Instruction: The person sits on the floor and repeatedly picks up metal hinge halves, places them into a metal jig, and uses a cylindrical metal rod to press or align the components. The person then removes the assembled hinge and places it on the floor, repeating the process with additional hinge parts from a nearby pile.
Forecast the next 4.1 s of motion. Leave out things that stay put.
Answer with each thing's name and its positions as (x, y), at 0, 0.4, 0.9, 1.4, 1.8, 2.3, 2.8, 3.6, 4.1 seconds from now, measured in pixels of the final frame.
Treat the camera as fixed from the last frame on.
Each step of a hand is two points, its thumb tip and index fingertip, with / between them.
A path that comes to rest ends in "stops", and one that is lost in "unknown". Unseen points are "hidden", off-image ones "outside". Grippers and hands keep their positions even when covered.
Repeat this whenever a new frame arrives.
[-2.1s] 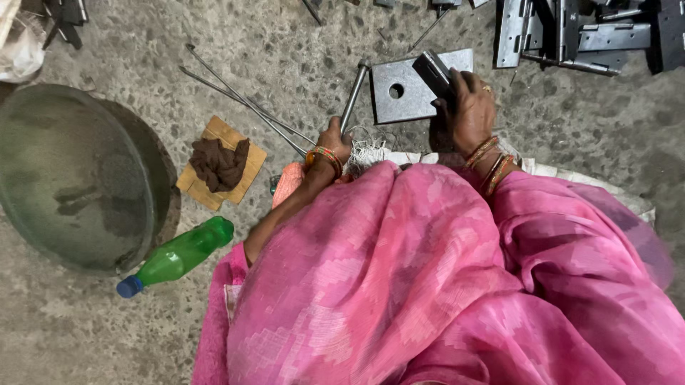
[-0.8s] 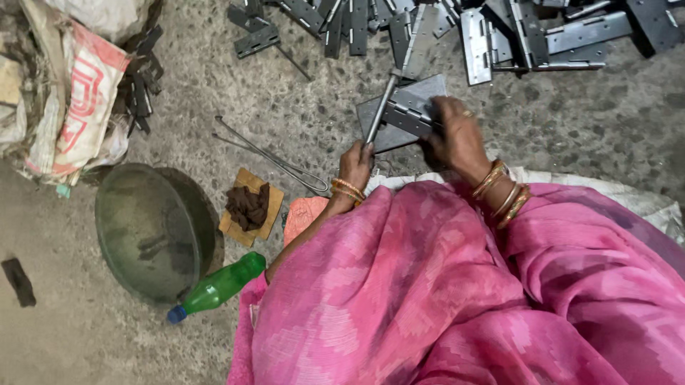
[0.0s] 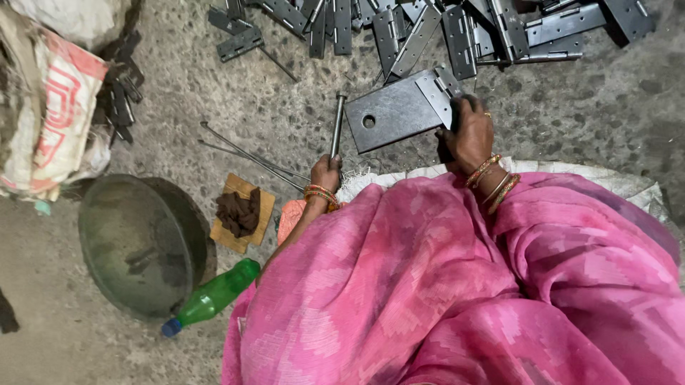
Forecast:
cylindrical metal rod: (337, 130) (252, 15) (398, 113) (352, 145) (349, 140) (350, 137) (350, 131) (412, 96) outside
dark metal hinge: (441, 94) (440, 98) (440, 98) (446, 100) (456, 101) (421, 100) (413, 91) (412, 84) (408, 79)
left hand: (338, 153)/(338, 160) (296, 98)/(297, 89) (377, 139)/(366, 133) (346, 172)/(337, 171) (349, 166)/(343, 164) (348, 165)/(341, 157) (346, 157)/(341, 150) (391, 127)/(390, 109) (221, 105)/(235, 95)
right hand: (441, 133)/(455, 101) (484, 81)/(494, 68) (480, 84)/(490, 67) (452, 104)/(469, 83) (460, 100)/(461, 100) (424, 95)/(422, 85) (416, 97)/(413, 81) (421, 89)/(419, 80) (414, 83)/(415, 74)

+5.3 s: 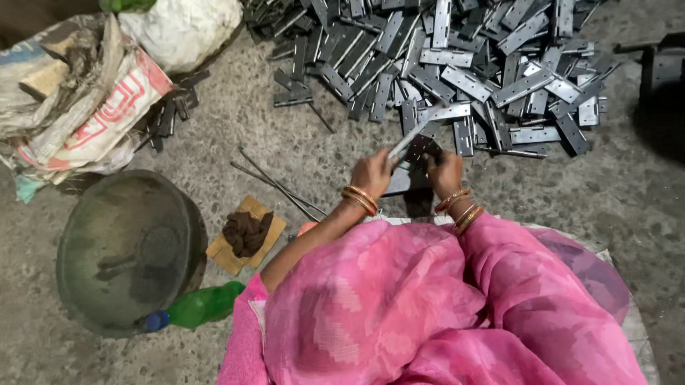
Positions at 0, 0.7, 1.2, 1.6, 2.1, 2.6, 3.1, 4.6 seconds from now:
cylindrical metal rod: (410, 137) (401, 134) (146, 119) (376, 125) (419, 142) (248, 58) (401, 151) (405, 158)
left hand: (397, 154)/(397, 136) (382, 151)/(381, 140) (272, 112)/(256, 91) (374, 136)/(368, 132) (396, 173)/(395, 161) (266, 92)/(265, 67) (385, 174)/(380, 167) (391, 183)/(386, 175)
right hand: (424, 152)/(428, 148) (418, 154)/(418, 147) (414, 158)/(418, 155) (418, 157)/(421, 152) (421, 158)/(427, 158) (417, 165)/(414, 155) (421, 161)/(418, 154) (421, 169)/(419, 161)

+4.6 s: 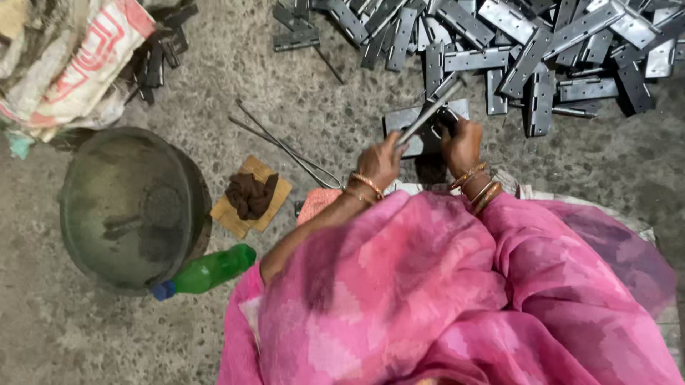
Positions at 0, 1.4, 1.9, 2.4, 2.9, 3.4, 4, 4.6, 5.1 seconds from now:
cylindrical metal rod: (426, 114) (382, 109) (321, 23) (417, 105) (107, 116) (357, 68) (422, 118) (371, 131) (358, 123)
dark metal hinge: (444, 117) (433, 116) (435, 114) (434, 115) (429, 114) (432, 114) (437, 119) (430, 118) (442, 129)
left hand: (408, 143)/(403, 134) (404, 118)/(401, 128) (330, 54)/(309, 16) (399, 128)/(396, 122) (299, 109)/(306, 96) (359, 86)/(351, 60) (399, 145)/(399, 127) (386, 123)/(382, 129) (356, 139)/(352, 134)
right hand: (442, 127)/(441, 118) (440, 126)/(436, 114) (439, 122)/(436, 108) (437, 122)/(438, 117) (425, 124)/(427, 110) (429, 121)/(432, 113) (429, 124)/(431, 115) (429, 128)/(428, 114) (440, 131)/(441, 132)

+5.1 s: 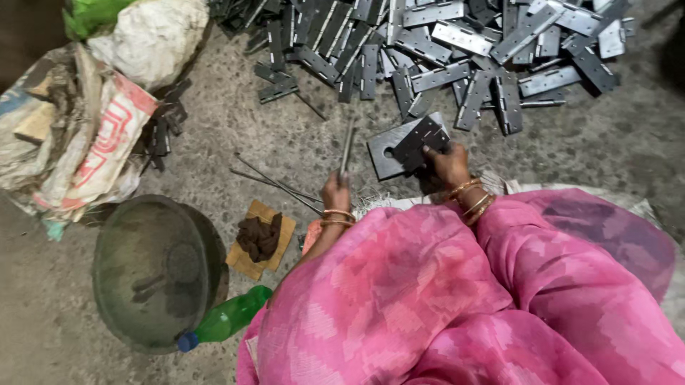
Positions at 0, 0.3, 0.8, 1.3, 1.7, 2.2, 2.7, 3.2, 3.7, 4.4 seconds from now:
cylindrical metal rod: (346, 153) (341, 163) (343, 162) (338, 131) (396, 163) (357, 156) (372, 161) (361, 161) (354, 165) (369, 158)
dark metal hinge: (421, 143) (453, 146) (476, 143) (438, 143) (434, 140) (410, 143) (421, 146) (409, 154) (428, 145) (440, 147)
left hand: (347, 167)/(343, 163) (347, 175)/(342, 176) (351, 170)/(344, 177) (341, 159)/(339, 164) (386, 181)/(380, 177) (356, 172)/(351, 176) (385, 156)/(388, 152) (364, 173)/(362, 182) (360, 176)/(359, 189) (378, 165)/(379, 161)
right hand: (424, 145)/(425, 145) (462, 145)/(455, 150) (489, 141)/(483, 142) (441, 132)/(449, 128) (445, 132)/(453, 124) (411, 153)/(415, 142) (527, 125)/(532, 106) (425, 181)/(425, 154) (449, 152)/(452, 142) (454, 155)/(465, 147)

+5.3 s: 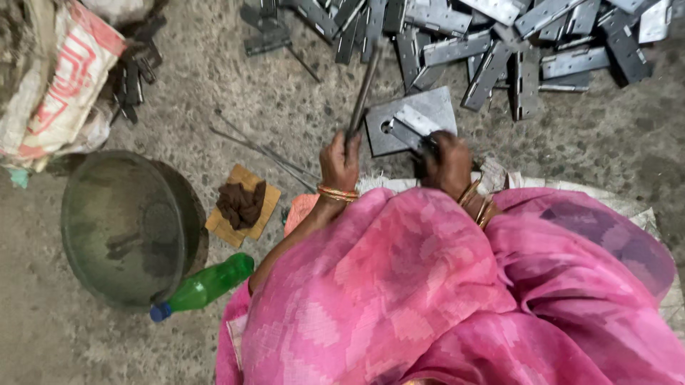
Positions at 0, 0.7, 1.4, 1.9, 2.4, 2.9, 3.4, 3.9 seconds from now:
cylindrical metal rod: (363, 94) (365, 134) (352, 130) (413, 126) (394, 68) (386, 124) (379, 146) (337, 136)
dark metal hinge: (415, 128) (411, 132) (446, 122) (447, 124) (444, 120) (444, 119) (440, 123) (439, 133)
left hand: (354, 138)/(354, 139) (365, 151)/(359, 161) (356, 140)/(350, 144) (398, 146)/(393, 137) (380, 127)/(379, 120) (374, 149)/(366, 151) (367, 165)/(362, 161) (338, 160)/(327, 157)
right hand: (426, 150)/(430, 136) (423, 160)/(436, 127) (464, 130)/(473, 123) (466, 132)/(476, 129) (462, 134)/(470, 130) (461, 138)/(467, 132) (454, 141)/(456, 133) (448, 136)/(454, 135)

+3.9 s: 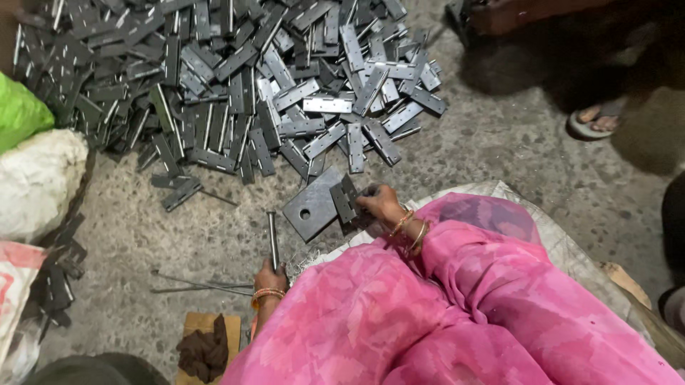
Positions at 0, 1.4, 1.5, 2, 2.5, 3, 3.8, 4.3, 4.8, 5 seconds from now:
folded metal hinge: (355, 147) (355, 147) (355, 147) (355, 147) (355, 147) (355, 147) (357, 142) (352, 143) (287, 158) (233, 181)
left hand: (283, 261)/(273, 264) (315, 305)/(313, 297) (318, 320)/(318, 312) outside (206, 297)/(200, 287) (264, 206)/(259, 193) (369, 164)/(346, 135) (359, 162)/(346, 145) (287, 154)/(277, 152) (237, 171)/(228, 174)
right hand: (356, 199)/(361, 196) outside (651, 153)/(651, 141) (520, 160)/(515, 150) (413, 162)/(408, 155) (364, 161)/(362, 158) (392, 171)/(391, 165) (378, 180)/(377, 170) (363, 194)/(359, 188) (364, 196)/(358, 194)

